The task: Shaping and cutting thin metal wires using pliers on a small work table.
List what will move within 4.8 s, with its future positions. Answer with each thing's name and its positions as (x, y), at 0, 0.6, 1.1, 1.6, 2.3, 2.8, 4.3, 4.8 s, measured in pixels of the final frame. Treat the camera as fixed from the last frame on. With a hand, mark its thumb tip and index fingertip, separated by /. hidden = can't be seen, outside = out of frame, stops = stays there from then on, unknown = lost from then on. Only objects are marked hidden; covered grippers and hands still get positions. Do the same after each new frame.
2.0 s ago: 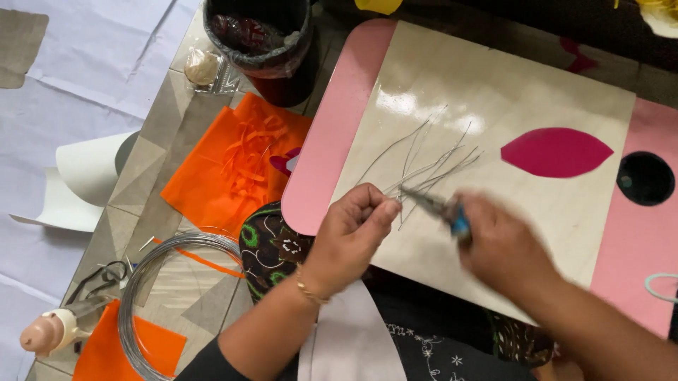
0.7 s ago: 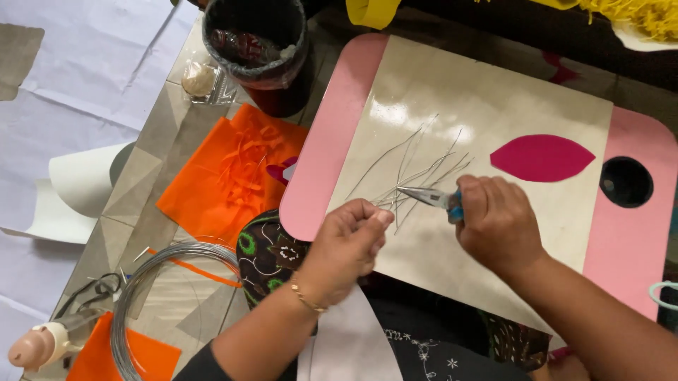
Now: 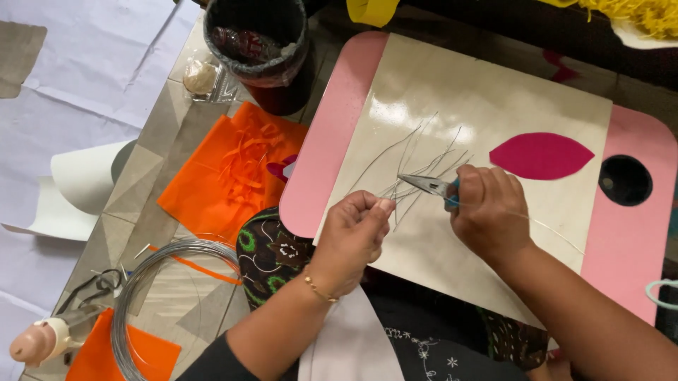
blue-handled needle-nose pliers: (447, 190) (438, 199) (425, 222) (445, 179) (512, 145) (420, 277) (520, 223) (569, 237)
long thin metal wire: (424, 190) (386, 192) (395, 190) (401, 184) (510, 106) (373, 221) (391, 188) (429, 202)
left hand: (388, 203)/(390, 212) (374, 205)/(375, 214) (367, 196)/(368, 206) (398, 204)/(406, 205) (380, 253)/(390, 259) (361, 181)/(374, 189) (380, 199)/(398, 211) (398, 224)/(415, 237)
right hand: (462, 183)/(462, 169) (452, 212)/(446, 182) (411, 248)/(414, 252) (455, 176)/(456, 165) (524, 160)/(528, 139) (431, 300)/(417, 283) (504, 240)/(535, 220) (458, 193)/(453, 175)

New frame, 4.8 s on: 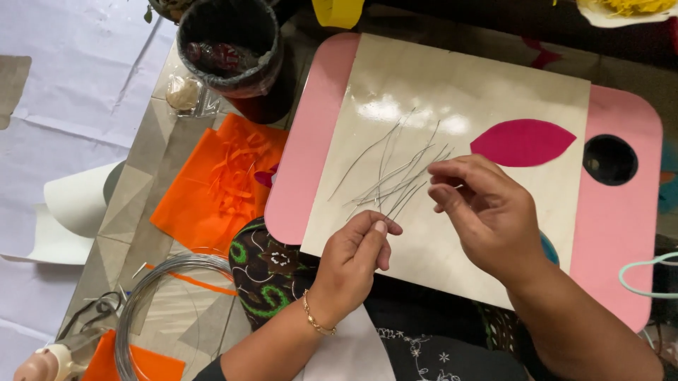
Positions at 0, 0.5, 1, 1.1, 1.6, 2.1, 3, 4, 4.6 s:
left hand: (379, 225)/(398, 236) (378, 220)/(398, 231) (386, 222)/(406, 234) (383, 220)/(401, 232) (384, 220)/(405, 229) (387, 220)/(407, 220) (397, 222)/(414, 219) (390, 217)/(407, 218) (395, 223)/(411, 222)
right hand: (434, 189)/(428, 172) (425, 188)/(419, 187) (427, 182)/(414, 186) (436, 176)/(418, 180) (413, 194)/(402, 189) (413, 192)/(400, 189) (420, 185)/(410, 188) (413, 197)/(402, 196) (415, 194)/(403, 206)

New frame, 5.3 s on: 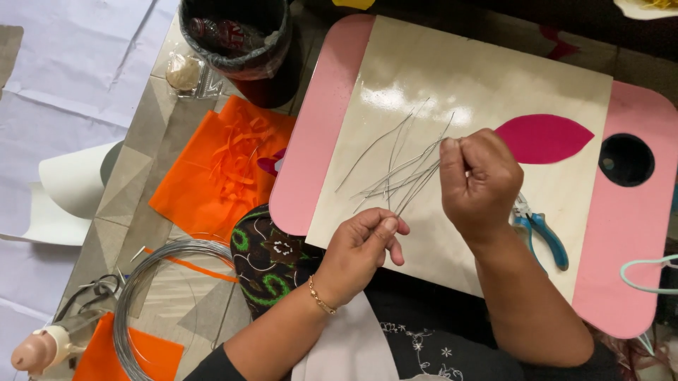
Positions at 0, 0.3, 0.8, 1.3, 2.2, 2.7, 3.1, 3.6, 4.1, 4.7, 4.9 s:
blue-handled needle-nose pliers: (528, 218) (528, 218) (528, 218) (528, 218) hidden hidden (521, 214) (473, 234) (415, 250) (407, 250) (409, 251)
long thin metal wire: (418, 186) (421, 184) (410, 185) (411, 187) (416, 180) (413, 171) (394, 154) (404, 140) (411, 135) (411, 144) (414, 144)
left hand: (392, 221)/(406, 229) (383, 228)/(396, 238) (368, 232)/(374, 232) (371, 235)/(371, 241) (371, 226)/(370, 232) (372, 220)/(371, 227) (362, 222)/(362, 230) (368, 220)/(368, 230) (371, 222)/(369, 231) stops
right hand: (454, 137)/(456, 174) (471, 121)/(470, 159) (457, 125)/(474, 158) (459, 123)/(480, 155) (469, 115)/(495, 148) (458, 116)/(464, 147) (505, 229)/(541, 206) (489, 263)/(470, 240) (422, 273)/(421, 250) (413, 268)/(413, 247) (413, 269)/(413, 244)

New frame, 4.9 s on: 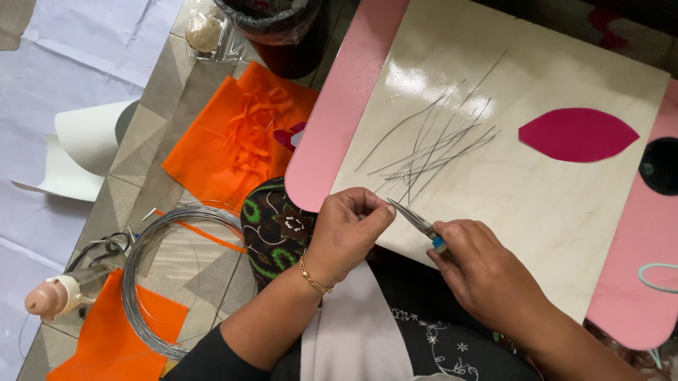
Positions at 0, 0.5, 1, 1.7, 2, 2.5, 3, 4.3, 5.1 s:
blue-handled needle-nose pliers: (434, 237) (436, 243) (433, 189) (425, 170) (439, 139) (439, 146) (439, 149) (403, 290) (542, 220)
long thin metal wire: (447, 125) (459, 141) (450, 138) (445, 84) (396, 133) (394, 140) (393, 148) (374, 213) (384, 158)
left hand: (392, 207)/(389, 216) (399, 215)/(395, 221) (384, 178)/(386, 186) (397, 136)/(393, 137) (391, 143)/(393, 149) (392, 150)/(392, 158) (397, 162)/(396, 170) (400, 155)/(421, 160) (386, 166)/(403, 163)
right hand: (431, 257)/(433, 231) (428, 264)/(429, 259) (451, 191)/(451, 177) (409, 193)/(420, 200) (463, 139)/(459, 131) (460, 145)/(458, 135) (461, 146)/(458, 134) (415, 302)/(416, 288) (518, 235)/(563, 217)

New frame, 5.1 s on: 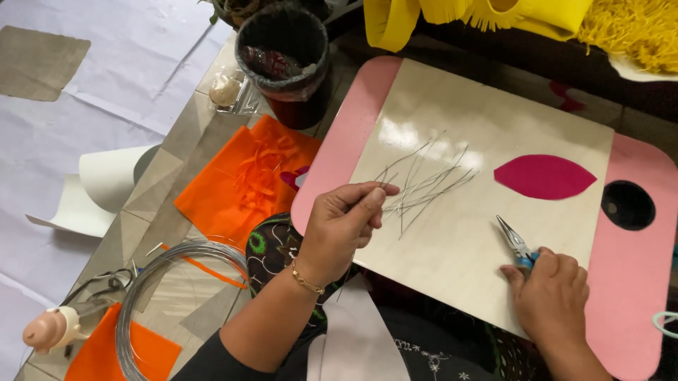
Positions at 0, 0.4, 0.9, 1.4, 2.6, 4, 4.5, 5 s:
blue-handled needle-nose pliers: (523, 254) (529, 257) (529, 257) (529, 257) (529, 257) (529, 257) (520, 252) (462, 235)
long thin metal wire: (379, 188) (398, 220) (388, 238) (409, 197) (414, 186) (414, 185) (406, 175) (418, 165)
left hand: (382, 195)/(396, 193) (400, 227)/(414, 227) (392, 241)/(404, 242) (371, 238)/(381, 241) (375, 223)/(380, 225) (370, 224)/(369, 228) (370, 228)/(370, 238) (382, 226)/(383, 236)
right hand: (505, 270)/(544, 253) (466, 249)/(459, 231) (402, 228)/(388, 226) (465, 127)/(451, 149) (467, 126)/(457, 140) (462, 140)/(452, 150) (507, 277)/(532, 256) (511, 249)/(470, 235)

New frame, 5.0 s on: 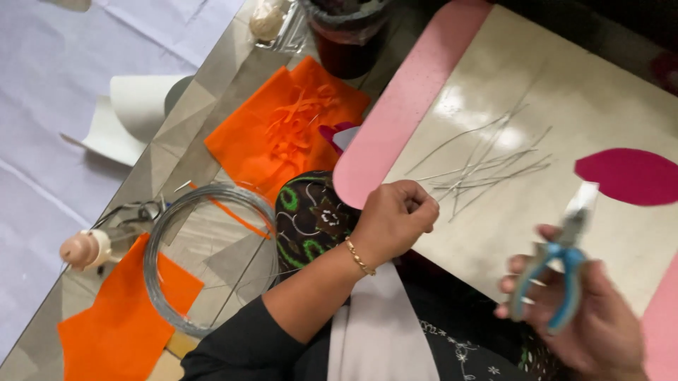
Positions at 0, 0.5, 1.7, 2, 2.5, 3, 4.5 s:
blue-handled needle-nose pliers: (561, 246) (495, 237) (486, 239) (487, 237) (493, 244) (490, 247) (502, 181)
long thin metal wire: (489, 143) (521, 115) (524, 119) (526, 124) (542, 130) (533, 139) (439, 158)
left hand: (433, 208)/(431, 218) (443, 197)/(438, 212) (448, 199)/(442, 212) (447, 202)/(441, 219) (450, 206)/(444, 221) (448, 215)/(445, 224) (441, 163)/(442, 171)
right hand: (595, 259)/(540, 233) (484, 266)/(472, 245) (473, 267)/(483, 260) (474, 266)/(483, 250) (477, 271)/(487, 255) (463, 276)/(471, 247) (477, 181)/(497, 176)

